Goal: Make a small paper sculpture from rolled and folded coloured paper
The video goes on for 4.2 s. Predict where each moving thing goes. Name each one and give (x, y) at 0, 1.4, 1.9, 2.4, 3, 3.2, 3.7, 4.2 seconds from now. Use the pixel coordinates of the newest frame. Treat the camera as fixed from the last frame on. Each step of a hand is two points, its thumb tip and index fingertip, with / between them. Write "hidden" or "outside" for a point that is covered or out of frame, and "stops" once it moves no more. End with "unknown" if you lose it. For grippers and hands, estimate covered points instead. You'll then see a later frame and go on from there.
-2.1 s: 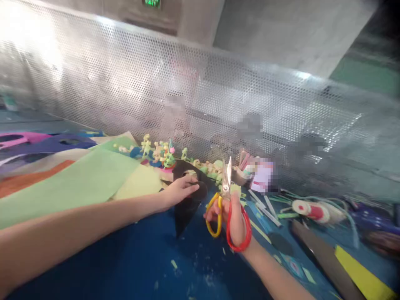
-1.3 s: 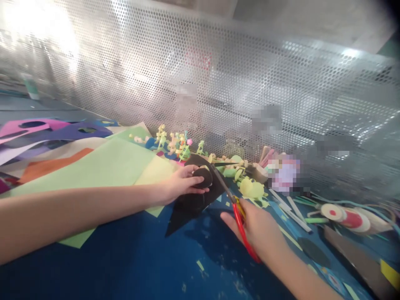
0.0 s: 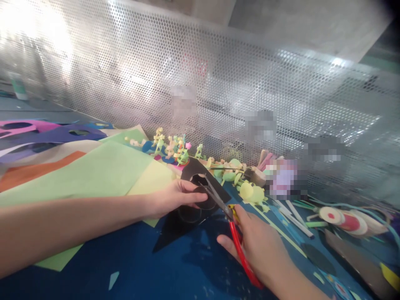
scissors with red and yellow handles: (231, 220) (234, 221) (234, 222) (234, 221) (234, 220) (234, 220) (239, 214) (251, 205)
left hand: (207, 198)/(211, 200) (208, 197)/(212, 201) (207, 199)/(212, 204) (207, 198)/(212, 201) (206, 197)/(210, 199) (205, 196)/(209, 199) (205, 195)/(209, 197) (207, 199)/(204, 192)
right hand: (219, 232)/(232, 213) (221, 234)/(233, 228) (220, 238)/(232, 228) (222, 234)/(235, 229) (222, 233)/(236, 231) (222, 233)/(234, 231) (228, 218)/(243, 233) (239, 202)/(249, 224)

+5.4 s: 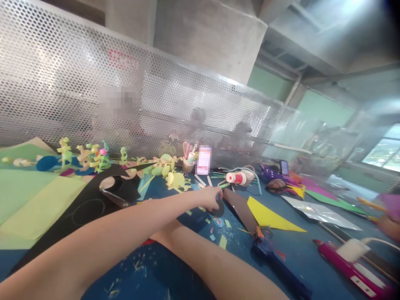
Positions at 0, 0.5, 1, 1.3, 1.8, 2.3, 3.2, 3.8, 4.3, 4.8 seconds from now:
scissors with red and yellow handles: hidden hidden (133, 226) (129, 212) (141, 206) (174, 177) (154, 179) (156, 176) (155, 170) (146, 170)
black paper sheet with cut-out holes: (88, 208) (88, 208) (88, 208) (88, 208) (104, 199) (105, 202) (130, 143) (131, 142) (122, 135) (79, 143)
black paper circle: (217, 206) (212, 208) (195, 204) (195, 204) (195, 204) hidden hidden hidden hidden hidden
left hand: (216, 211)/(221, 201) (214, 212)/(219, 198) (202, 185)/(198, 182) (154, 168)/(152, 173) (80, 222)/(105, 186) (101, 198)/(108, 185) (125, 143)/(126, 156) (128, 146)/(129, 160) (94, 120)/(100, 109) (82, 94)/(92, 106)

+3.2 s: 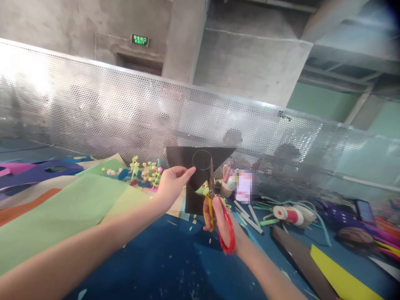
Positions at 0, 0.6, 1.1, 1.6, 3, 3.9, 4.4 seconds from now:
scissors with red and yellow handles: (215, 204) (220, 203) (220, 198) (227, 202) (228, 203) (227, 203) (224, 203)
black paper sheet with cut-out holes: (197, 169) (200, 169) (204, 167) (177, 167) (164, 173) (160, 174) (152, 174)
left hand: (195, 169)/(191, 180) (199, 172)/(195, 184) (189, 157)/(189, 146) (195, 143)/(192, 148) (194, 148)/(192, 154) (193, 149)/(191, 153) (188, 151)/(187, 156)
right hand: (213, 197)/(205, 212) (224, 193)/(215, 217) (226, 192)/(217, 218) (241, 202)/(224, 227) (240, 209)/(218, 236) (233, 206)/(217, 233) (224, 206)/(226, 236)

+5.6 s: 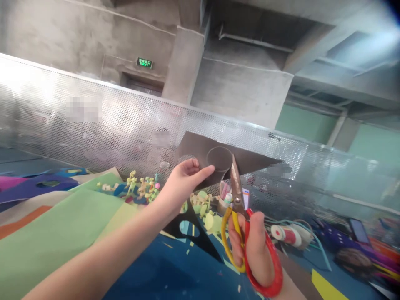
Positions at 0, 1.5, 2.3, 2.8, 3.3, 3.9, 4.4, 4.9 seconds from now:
scissors with red and yellow handles: (241, 215) (244, 215) (241, 215) (235, 217) (230, 216) (246, 216) (236, 216) hidden
black paper sheet with cut-out holes: (209, 163) (213, 172) (205, 168) (198, 168) (196, 163) (221, 162) (202, 161) (208, 164)
left hand: (212, 167)/(206, 170) (218, 177)/(206, 184) (211, 173)/(203, 177) (203, 170)/(192, 176) (202, 174)/(196, 167) (222, 183)/(222, 203) (213, 173)/(205, 159) (217, 176)/(211, 161)
right hand: (256, 211)/(238, 242) (259, 213)/(235, 234) (250, 210)/(239, 240) (238, 211)/(238, 244) (238, 208)/(229, 242) (271, 218)/(239, 243) (254, 218)/(228, 240) unknown

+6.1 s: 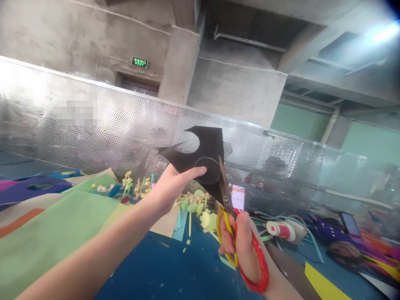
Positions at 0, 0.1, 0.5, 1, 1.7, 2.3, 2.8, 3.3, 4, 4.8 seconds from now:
scissors with red and yellow handles: (231, 214) (230, 214) (225, 217) (222, 217) (221, 219) (221, 219) (217, 220) (215, 223) (221, 220) (219, 220)
black paper sheet with cut-out holes: (204, 161) (203, 161) (199, 161) (200, 162) (203, 170) (202, 170) (199, 172) (195, 176) (207, 168) (213, 183)
left hand: (205, 168)/(204, 152) (203, 167)/(205, 154) (194, 168)/(198, 157) (193, 165)/(196, 159) (198, 180)/(203, 172) (197, 180)/(200, 182) (190, 181)/(195, 178) (185, 184)/(191, 181) (202, 170)/(203, 169) (202, 189)/(201, 191)
right hand: (240, 209)/(234, 246) (238, 209)/(234, 248) (226, 216)/(228, 248) (225, 211)/(229, 248) (230, 212)/(223, 244) (230, 214)/(224, 250) (216, 218)/(223, 248) (213, 219)/(222, 250) (233, 218)/(220, 248) (232, 215)/(220, 247)

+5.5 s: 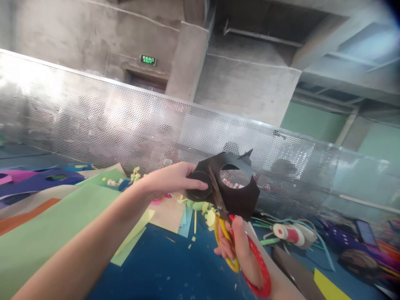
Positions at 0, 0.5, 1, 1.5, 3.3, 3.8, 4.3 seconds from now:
black paper sheet with cut-out holes: (222, 183) (221, 184) (223, 182) (221, 191) (240, 190) stops
left hand: (209, 187)/(209, 189) (206, 186)/(205, 189) (208, 176)/(208, 174) (203, 182)/(204, 184) (211, 190)/(217, 193) stops
right hand: (233, 215)/(230, 250) (231, 213)/(234, 249) (248, 200)/(226, 246) (237, 201)/(220, 244) unknown

